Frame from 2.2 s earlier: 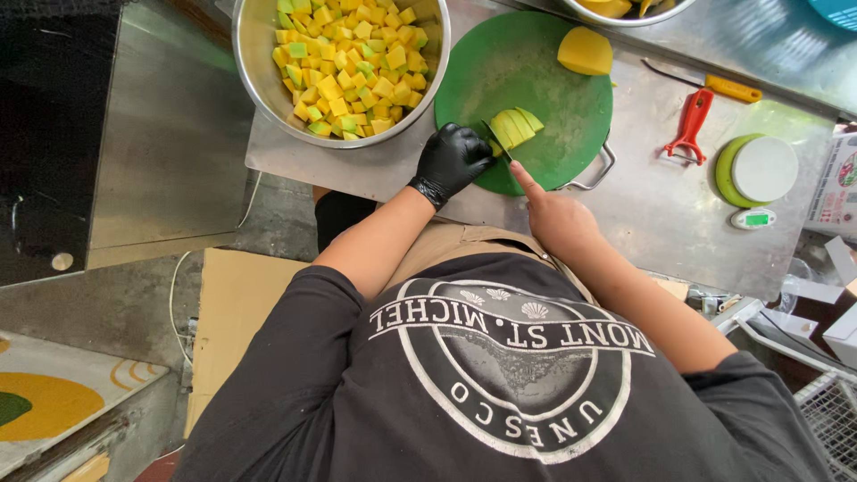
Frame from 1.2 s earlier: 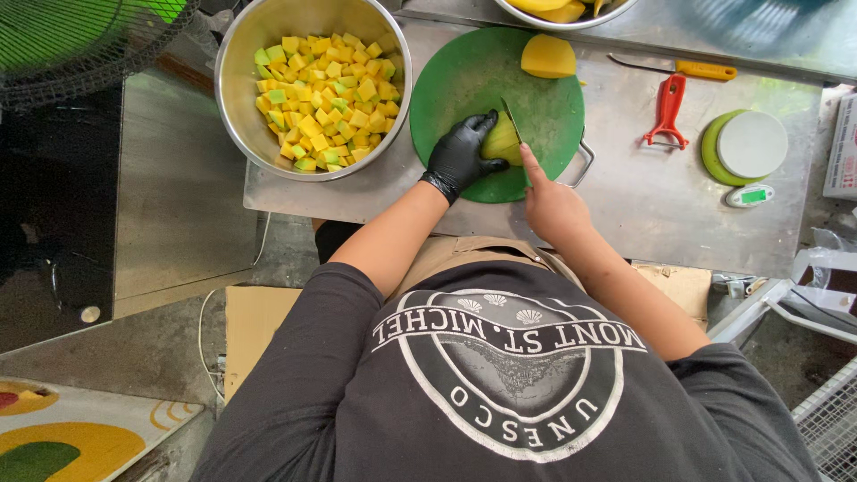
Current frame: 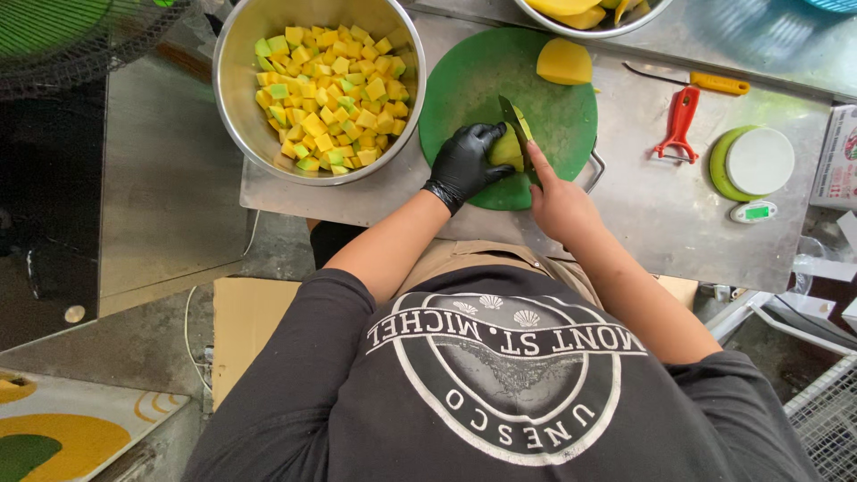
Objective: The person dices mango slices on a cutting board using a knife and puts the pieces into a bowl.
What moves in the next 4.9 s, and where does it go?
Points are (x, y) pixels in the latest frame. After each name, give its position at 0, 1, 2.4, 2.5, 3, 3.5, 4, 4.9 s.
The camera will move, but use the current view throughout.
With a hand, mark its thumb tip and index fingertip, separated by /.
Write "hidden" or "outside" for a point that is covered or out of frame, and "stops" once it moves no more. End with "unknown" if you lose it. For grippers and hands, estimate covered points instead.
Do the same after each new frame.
large black-handled knife: (518, 134) (513, 140) (516, 189) (489, 167) (551, 126) (534, 187) (524, 201) (430, 126)
peeled mango slice: (512, 143) (519, 139) (487, 112) (455, 86) (394, 73) hidden hidden hidden
small mango cube: hidden hidden hidden hidden (453, 192) (463, 187) (473, 183) hidden
left hand: (508, 170)/(500, 126) (496, 170)/(487, 146) (501, 109)/(489, 79) (471, 85)/(455, 51) (408, 54)/(396, 33) (468, 172)/(467, 142) (471, 190)/(472, 170) (297, 94)/(279, 77)
right hand: (535, 194)/(537, 143) (534, 202)/(532, 150) (495, 186)/(504, 138) (473, 175)/(477, 116) (560, 156)/(573, 98) (552, 215)/(549, 180) (549, 226)/(538, 194) (461, 172)/(443, 117)

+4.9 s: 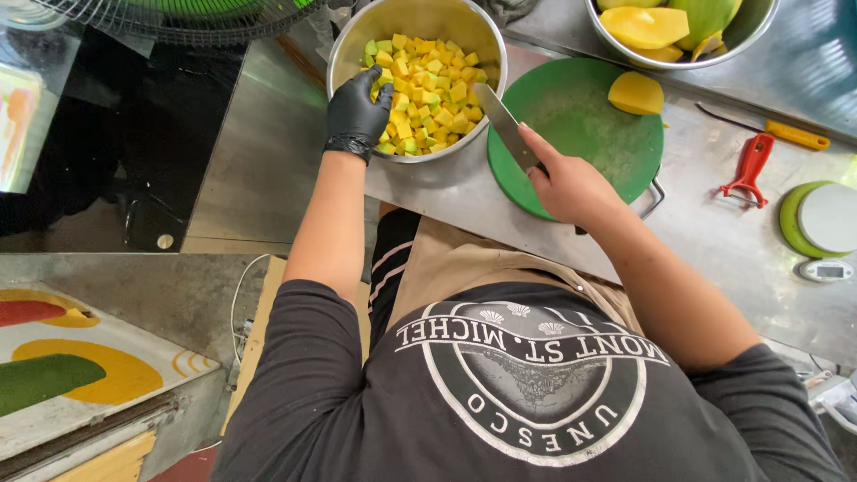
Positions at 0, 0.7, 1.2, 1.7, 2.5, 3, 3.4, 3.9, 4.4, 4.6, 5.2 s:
large black-handled knife: (508, 129) (700, 224) (702, 227) (596, 177) (582, 161) (565, 169) (563, 170) (623, 166) (623, 185) (600, 166) (580, 169)
peeled mango slice: (636, 94) (636, 94) (678, 126) (575, 168) (569, 161) (564, 159) (564, 153) (560, 155) (571, 171) (573, 164) (558, 154)
left hand: (389, 91)/(376, 75) (644, 120)/(626, 91) (591, 139)/(599, 125) (549, 191)/(545, 164) (547, 188)/(546, 159) (545, 184)/(543, 158) (544, 180)/(535, 165) (575, 174)/(538, 134) (557, 195)/(577, 150) (551, 193)/(548, 145) (554, 182)/(547, 154)
right hand: (528, 174)/(521, 122) (688, 265)/(700, 235) (701, 274)/(710, 238) (612, 230)/(610, 184) (601, 220)/(601, 172) (587, 221)/(583, 174) (587, 223)/(581, 177) (616, 226)/(641, 176) (625, 240)/(642, 192) (610, 225)/(611, 179) (609, 217)/(597, 172)

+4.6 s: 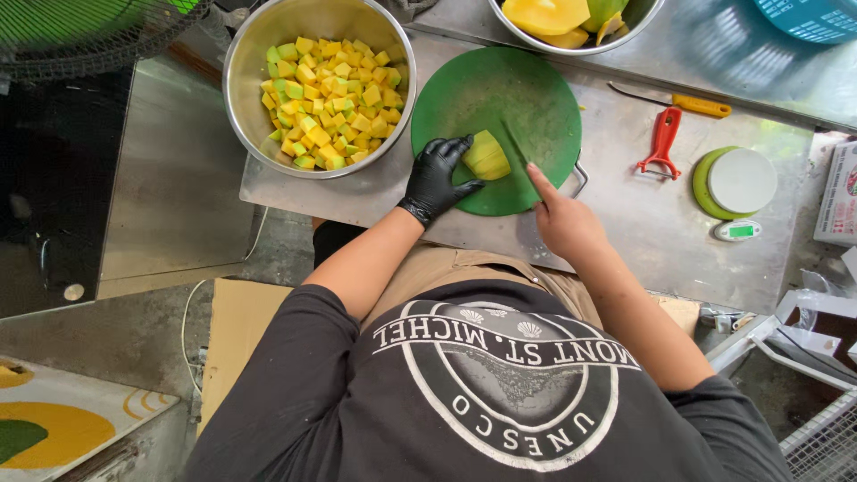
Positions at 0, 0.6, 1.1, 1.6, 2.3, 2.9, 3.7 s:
large black-handled knife: (520, 153) (456, 136) (424, 131) (413, 144) (515, 173) (438, 170) (630, 131)
peeled mango slice: (486, 157) (483, 154) (475, 154) (479, 141) (495, 149) (439, 82) hidden
whole peeled green mango: (605, 11) (605, 11) (605, 11) (605, 11) (605, 11) (605, 11) outside
left hand: (479, 183)/(470, 135) (480, 172)/(470, 145) (476, 173)/(466, 146) (471, 170)/(460, 148) (514, 161)/(485, 113) (453, 84)/(437, 43) outside
right hand: (536, 209)/(531, 165) (533, 202)/(518, 159) (513, 181)/(502, 136) (506, 195)/(492, 150) (537, 207)/(545, 171) (460, 177)/(461, 124) (573, 208)/(592, 170)

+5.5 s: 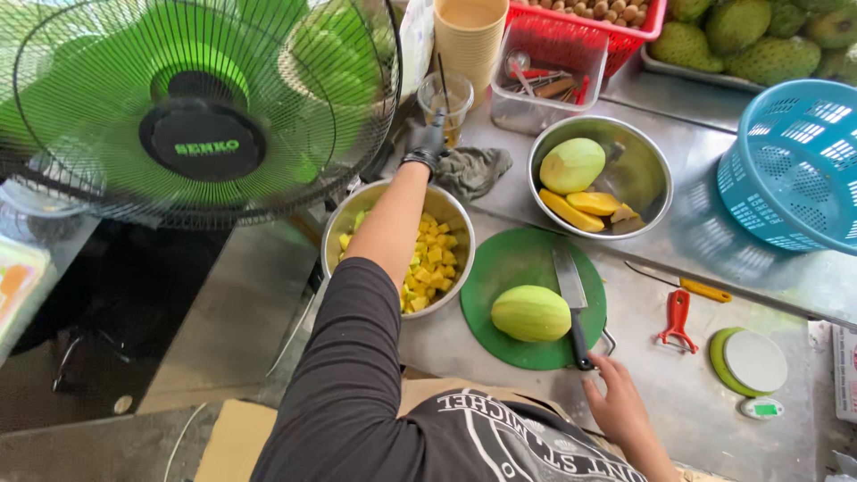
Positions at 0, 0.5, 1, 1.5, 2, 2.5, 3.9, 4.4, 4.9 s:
clear plastic drink cup with straw: (446, 104) (462, 99) (547, 221) (512, 406) (537, 418) (589, 426) (595, 407) (524, 225) (436, 92)
left hand: (448, 104)/(421, 109) (450, 93)/(449, 95) (484, 213)/(500, 179) (454, 446)/(512, 348) (432, 476)/(496, 390) (487, 469)/(574, 394) (528, 418)/(606, 367) (480, 201)/(495, 186) (430, 89)/(422, 88)
right hand: (585, 382)/(591, 354) (618, 407)/(628, 381) (601, 286)/(630, 226) outside outside outside (667, 431)/(601, 459) (633, 413)/(652, 306) (685, 438)/(711, 386)

